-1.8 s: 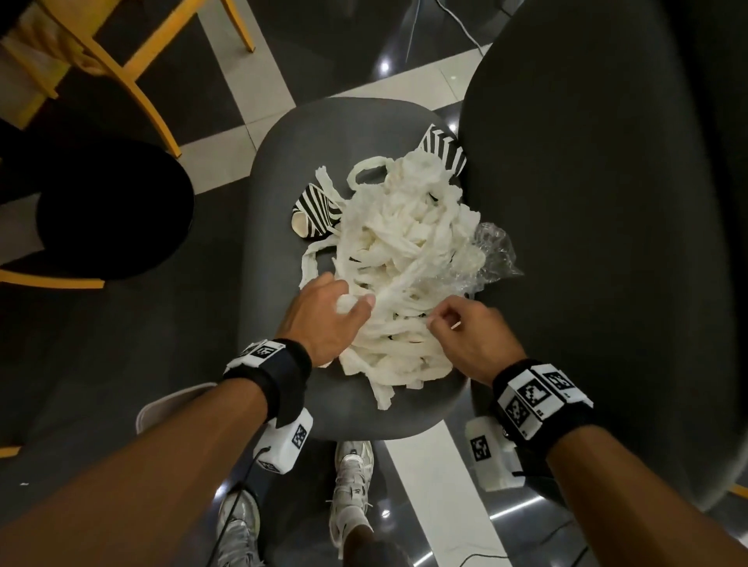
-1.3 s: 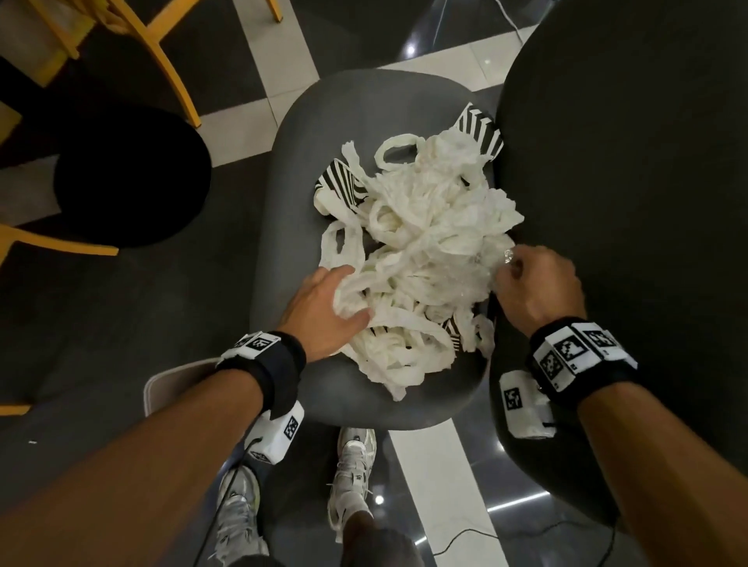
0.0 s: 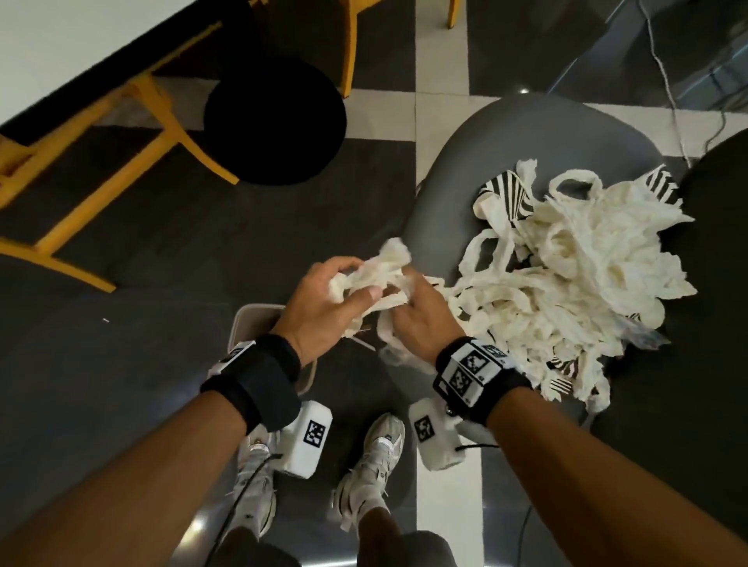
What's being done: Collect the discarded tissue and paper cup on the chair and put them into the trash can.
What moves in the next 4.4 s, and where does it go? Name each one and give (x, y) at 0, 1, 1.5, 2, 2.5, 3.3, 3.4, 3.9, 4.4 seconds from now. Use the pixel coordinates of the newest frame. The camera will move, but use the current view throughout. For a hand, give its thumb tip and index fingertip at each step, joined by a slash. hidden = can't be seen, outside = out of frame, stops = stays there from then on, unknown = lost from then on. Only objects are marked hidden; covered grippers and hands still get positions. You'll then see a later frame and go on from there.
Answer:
white tissue wad: (374, 278) (246, 351) (264, 329) (252, 343) hidden hidden hidden hidden hidden
clear plastic wrap: (393, 337) (271, 372) (289, 364) (272, 331) hidden hidden hidden hidden hidden
bunch of white tissue strips: (602, 246) (602, 246) (602, 246) (602, 246) (602, 246) (593, 244) (596, 246) (552, 260) (367, 281)
left hand: (380, 288)/(372, 269) (254, 357)/(261, 352) (262, 344)/(259, 319) (249, 318)/(258, 311) (448, 308)/(471, 268) (524, 262)/(513, 260) (511, 254)/(512, 246) (462, 254)/(472, 249) (374, 228)/(379, 235)
right hand: (384, 294)/(376, 287) (252, 371)/(260, 361) (276, 348)/(301, 345) (289, 351)/(284, 356) (451, 306)/(447, 322) (605, 286)/(618, 249) (624, 270)/(617, 272) (600, 229)/(612, 207) (361, 234)/(355, 236)

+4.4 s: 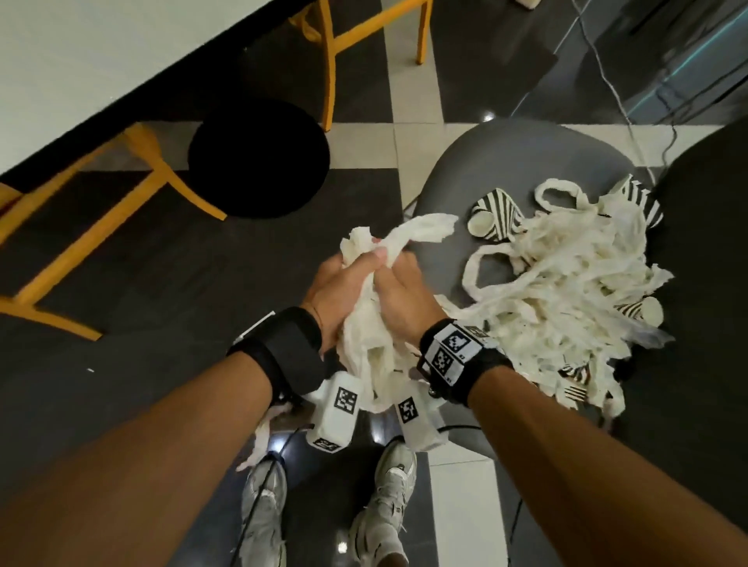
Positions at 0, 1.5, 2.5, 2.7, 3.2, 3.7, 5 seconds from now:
bunch of white tissue strips: (374, 304) (272, 376) (293, 379) (286, 382) (292, 383) (294, 388) (292, 402)
left hand: (384, 250)/(386, 257) (262, 441)/(268, 412) (283, 384)/(285, 368) (309, 405)/(304, 380) (281, 384)/(276, 378) (287, 393)/(286, 371) (451, 299)/(453, 274)
right hand: (370, 257)/(362, 260) (264, 423)/(269, 406) (326, 352)/(324, 362) (344, 357)/(342, 365) (344, 386)/(338, 391) (328, 398)/(338, 388) (477, 338)/(466, 336)

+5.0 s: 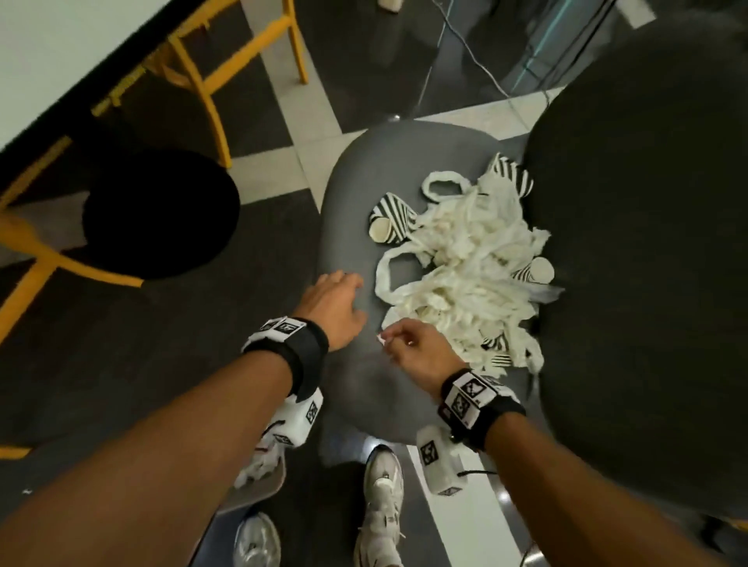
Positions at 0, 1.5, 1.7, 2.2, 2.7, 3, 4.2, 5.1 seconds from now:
black-and-white striped paper cup: (392, 219) (399, 197) (411, 217) (429, 256) (398, 257) (421, 249) hidden hidden
bunch of white tissue strips: (450, 304) (410, 309) (423, 311) (417, 335) (368, 318) (398, 306) (182, 422) (216, 457)
left hand: (361, 313)/(359, 287) (364, 317)/(357, 325) (361, 297)/(380, 301) (344, 331)/(336, 335) (332, 313)/(323, 265) (385, 345)/(372, 283) (158, 386)/(160, 393) (214, 441)/(198, 423)
right hand: (389, 344)/(380, 344) (392, 214)/(406, 188) (404, 229)/(415, 197) (419, 263)/(436, 230) (387, 262)/(403, 241) (413, 251)/(424, 233) (212, 394)/(222, 383) (246, 440)/(251, 438)

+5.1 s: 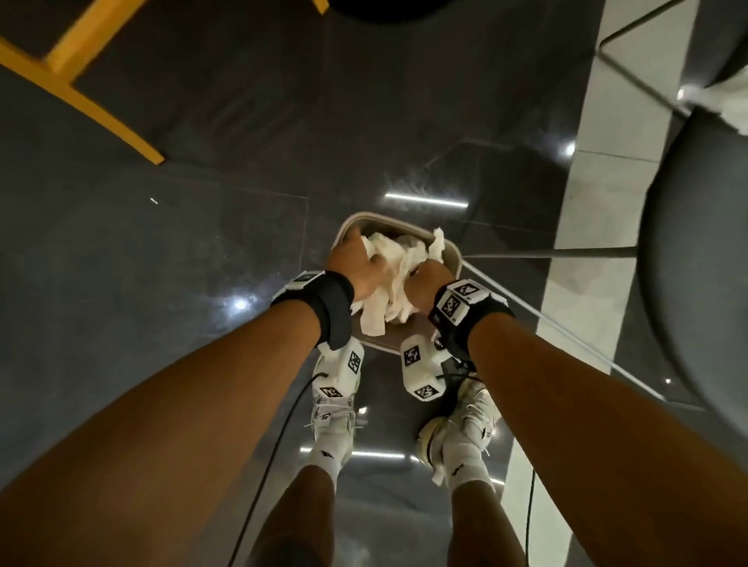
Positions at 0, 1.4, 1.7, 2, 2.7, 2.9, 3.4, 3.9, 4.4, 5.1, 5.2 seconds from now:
white tissue strips with plastic fork: hidden outside outside outside outside outside (469, 239) (389, 263) (393, 263) hidden hidden
left hand: (384, 257)/(365, 225) outside outside outside outside outside (469, 207)/(476, 235) (391, 265)/(388, 263) (381, 278)/(381, 256) outside outside
right hand: (415, 277)/(413, 277) outside outside outside outside outside (452, 192)/(449, 208) (387, 297)/(393, 285) (397, 292)/(398, 289) outside outside

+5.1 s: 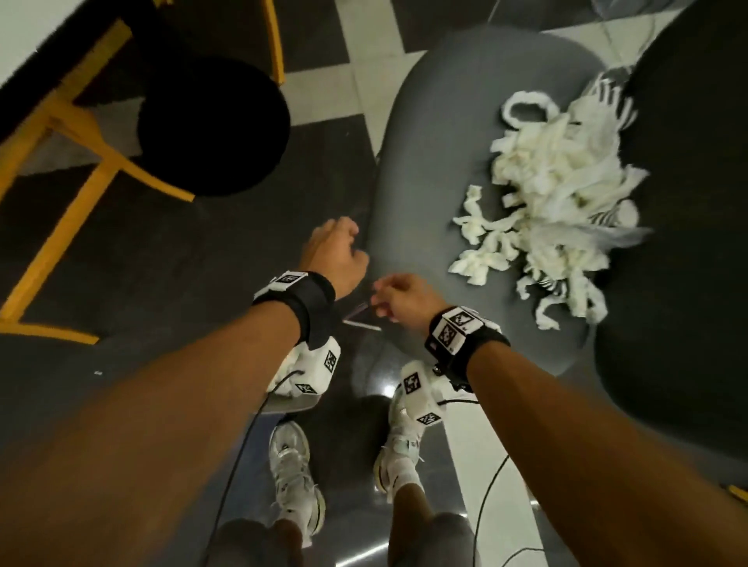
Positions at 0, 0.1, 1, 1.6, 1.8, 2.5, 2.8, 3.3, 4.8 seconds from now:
black-and-white striped paper cup: (616, 215) (616, 215) (596, 218) (576, 197) (552, 196) (553, 164) (500, 154) (282, 338) hidden
translucent plastic wrap: (590, 237) (590, 237) (590, 237) (590, 237) (590, 237) (530, 196) (493, 172) (280, 316) hidden
white tissue scraps with plastic utensil: (482, 240) (482, 240) (486, 232) (445, 238) (465, 234) (489, 235) (453, 251) (266, 358) hidden
left hand: (358, 254)/(356, 236) (422, 249)/(417, 219) (484, 235)/(471, 240) (426, 235)/(439, 233) (450, 228)/(453, 230) (478, 246)/(471, 231) (435, 265)/(429, 269) (264, 370)/(266, 360) (404, 258)/(407, 238)
right hand: (379, 297)/(374, 299) (432, 281)/(427, 289) (608, 222)/(611, 203) (599, 193)/(583, 187) (549, 249)/(546, 207) (557, 199)/(552, 180) (519, 175)/(516, 176) (282, 327)/(282, 324) (480, 277)/(482, 258)

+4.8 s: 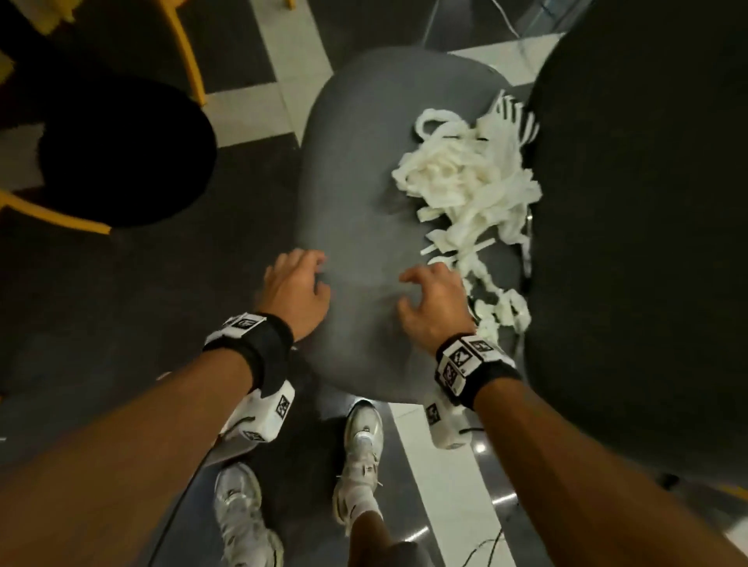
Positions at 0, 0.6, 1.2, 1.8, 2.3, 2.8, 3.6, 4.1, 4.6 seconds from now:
black-and-white striped paper cup: hidden (468, 310) (434, 299) (318, 319) (166, 381) (208, 396) hidden hidden hidden
small white tissue strip: (441, 335) (441, 335) (441, 335) (441, 335) (441, 335) (441, 335) (441, 335) (406, 334) (426, 337)
left hand: (319, 287)/(323, 265) (473, 279)/(501, 254) (413, 288)/(418, 246) (303, 343)/(292, 331) (141, 405)/(149, 390) (210, 416)/(197, 396) (294, 328)/(299, 298) (399, 318)/(415, 318) (411, 333)/(426, 328)
right hand: (398, 300)/(401, 280) (460, 336)/(472, 279) (431, 338)/(440, 274) (319, 359)/(323, 304) (150, 414)/(168, 382) (209, 405)/(228, 375) (316, 320)/(305, 325) (463, 268)/(456, 247) (465, 261)/(459, 253)

